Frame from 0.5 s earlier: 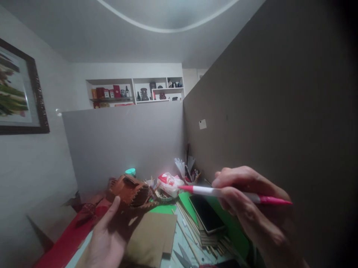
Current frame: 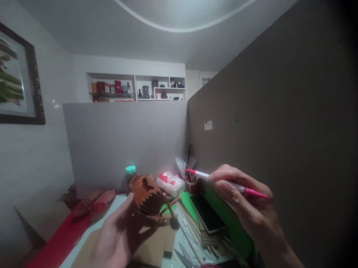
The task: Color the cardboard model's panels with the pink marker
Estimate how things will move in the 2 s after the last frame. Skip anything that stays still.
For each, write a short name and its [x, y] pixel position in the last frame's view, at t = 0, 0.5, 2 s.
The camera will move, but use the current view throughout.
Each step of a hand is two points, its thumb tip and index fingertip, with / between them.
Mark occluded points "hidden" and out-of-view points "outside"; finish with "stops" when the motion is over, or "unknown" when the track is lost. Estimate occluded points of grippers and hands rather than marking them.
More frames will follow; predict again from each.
pink and white marker: [227, 184] [214, 192] [173, 203]
right hand: [216, 180]/[211, 189] [201, 198]/[192, 200] [175, 221]/[163, 225]

